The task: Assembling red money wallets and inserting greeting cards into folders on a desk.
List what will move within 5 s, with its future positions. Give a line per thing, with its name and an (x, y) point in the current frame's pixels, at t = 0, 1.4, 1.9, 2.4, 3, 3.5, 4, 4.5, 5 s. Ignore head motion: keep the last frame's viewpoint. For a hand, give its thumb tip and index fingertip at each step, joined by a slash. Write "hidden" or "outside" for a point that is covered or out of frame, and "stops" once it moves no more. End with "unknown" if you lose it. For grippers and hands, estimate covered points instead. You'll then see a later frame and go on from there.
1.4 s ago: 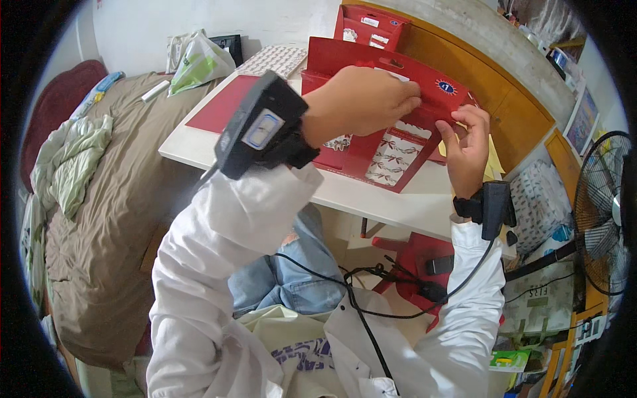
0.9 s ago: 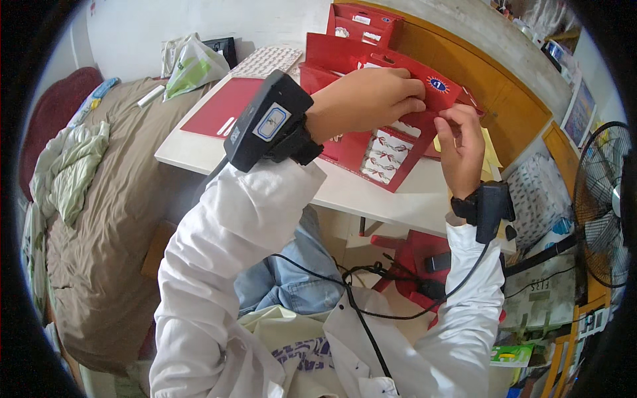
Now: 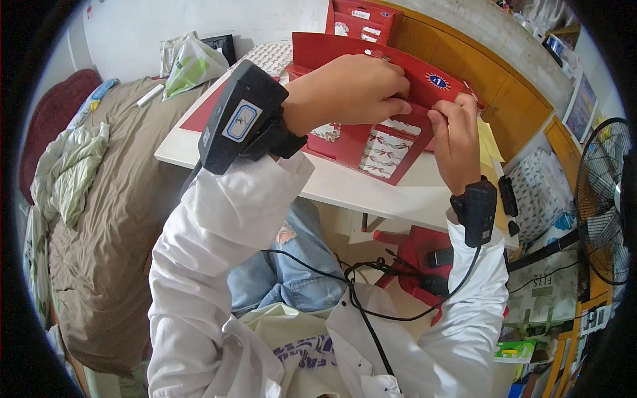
left hand: (400, 108)/(394, 95) (394, 97)/(395, 88) (325, 69)/(331, 61) (319, 79)/(331, 71) (312, 81)/(321, 73) (314, 84)/(323, 77) (330, 90)/(343, 81) (372, 113)/(374, 90) (369, 114)/(378, 93)
right hand: (431, 112)/(438, 107) (410, 116)/(425, 98) (414, 113)/(425, 98) (420, 116)/(432, 103) (414, 121)/(430, 105) (416, 122)/(427, 106) (418, 121)/(423, 107) (420, 120)/(418, 100) (416, 126)/(416, 104)

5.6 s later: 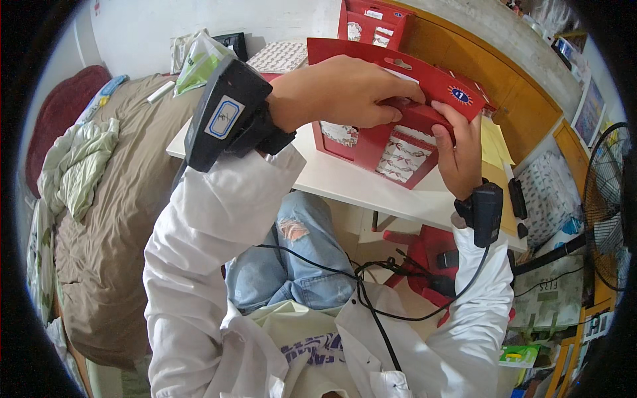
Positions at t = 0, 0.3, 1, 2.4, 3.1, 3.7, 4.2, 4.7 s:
assembled red money wallet pack with patterned cards: (384, 117) (384, 116) (384, 117) (387, 114) (388, 114) (389, 110) (393, 111) (399, 117)
left hand: (392, 116)/(410, 98) (394, 112)/(414, 95) (404, 100)/(403, 98) (367, 82)/(380, 74) (355, 79)/(361, 77) (322, 61)/(326, 54) (333, 88)/(343, 75) (357, 107)/(361, 83)
right hand: (434, 126)/(437, 100) (435, 125)/(438, 103) (440, 112)/(444, 111) (430, 114)/(441, 101) (432, 115)/(441, 103) (433, 109)/(439, 100) (441, 102)/(449, 94) (384, 101)/(388, 85)

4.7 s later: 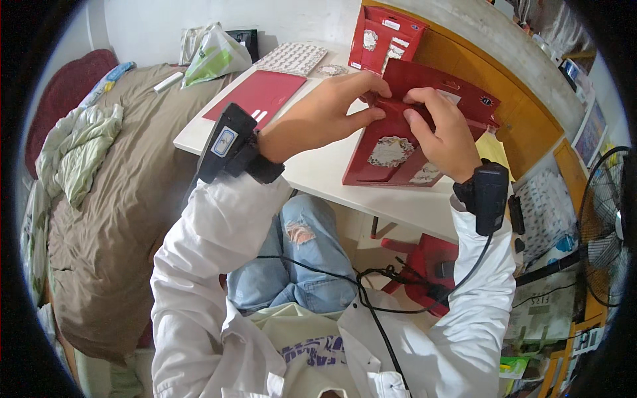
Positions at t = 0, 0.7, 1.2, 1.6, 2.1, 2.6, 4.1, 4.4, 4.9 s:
left hand: (379, 117)/(385, 95) (383, 128)/(381, 109) (383, 125)/(384, 109) (383, 125)/(390, 105) (384, 127)/(388, 110) (384, 121)/(387, 107) (361, 102)/(354, 86) (364, 100)/(354, 91) (373, 114)/(379, 92)
right hand: (405, 114)/(410, 99) (405, 116)/(408, 108) (402, 114)/(406, 112) (404, 116)/(403, 102) (405, 119)/(396, 104) (402, 121)/(397, 102) (447, 123)/(459, 112) (446, 117)/(457, 109) (413, 126)/(422, 101)

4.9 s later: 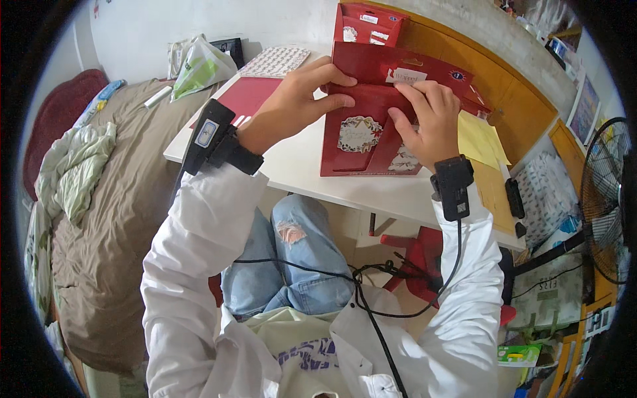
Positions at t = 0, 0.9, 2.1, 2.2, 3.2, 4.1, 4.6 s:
assembled red money wallet pack with patterned cards: (386, 115) (393, 114) (459, 32) (448, 24) outside outside outside
left hand: (349, 103)/(353, 81) (359, 90)/(351, 55) (357, 83)/(354, 69) (363, 85)/(356, 71) (370, 81)/(366, 70) (376, 57)/(375, 55) (373, 62)/(377, 54)
right hand: (393, 112)/(399, 85) (442, 112)/(451, 100) (506, 51)/(521, 53) (490, 30)/(510, 37) outside outside outside

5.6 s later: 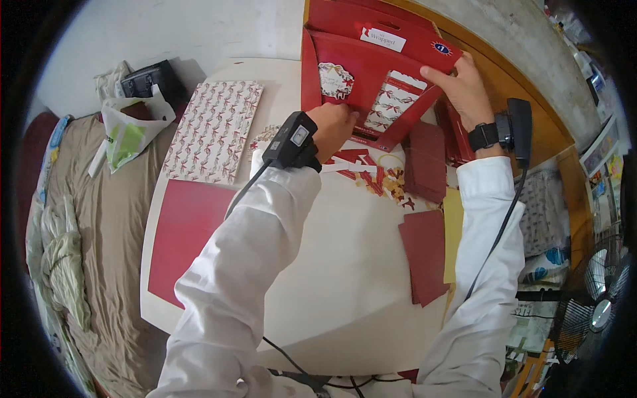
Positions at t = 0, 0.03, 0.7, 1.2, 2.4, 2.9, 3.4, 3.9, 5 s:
assembled red money wallet pack with patterned cards: (372, 82) (370, 82) (370, 98) (368, 104) stops
flat red wallet folder with white adhesive strips: (478, 137) (478, 137) (478, 137) (478, 137) (478, 137) (478, 137) (479, 136) (485, 147) (319, 331)
left hand: (355, 116)/(342, 124) (355, 116)/(342, 125) (350, 127)/(342, 130) (330, 130)/(319, 115) (310, 280)/(308, 273) (307, 284)/(307, 277) unknown
right hand: (425, 68)/(431, 53) (425, 67)/(432, 52) (423, 81)/(437, 59) (425, 90)/(454, 67) (471, 162)/(480, 144) (467, 155)/(472, 136) (473, 153)/(474, 147) (489, 147)/(491, 147) (368, 355)/(363, 353)

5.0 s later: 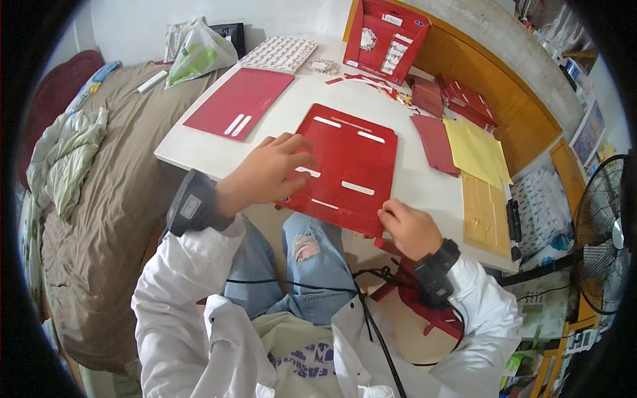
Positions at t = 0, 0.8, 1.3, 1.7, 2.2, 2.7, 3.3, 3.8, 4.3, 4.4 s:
flat red wallet folder with white adhesive strips: (344, 167) (347, 183) (336, 174) stops
left hand: (302, 177)/(312, 165) (318, 215)/(338, 191) (321, 208)/(335, 185) (307, 201)/(316, 182) (286, 201)/(274, 181) (287, 201)/(274, 187) (289, 195)/(306, 185) (353, 216)/(369, 204) (358, 226)/(368, 210) (359, 226)/(369, 210)
right hand: (392, 225)/(387, 220) (366, 172)/(364, 159) (373, 208)/(367, 186) (372, 209)/(370, 191) (372, 207)/(390, 198) (371, 208)/(389, 198) (372, 207)/(390, 197) (377, 205)/(389, 195) (382, 205)/(384, 194) (382, 206)/(382, 192)

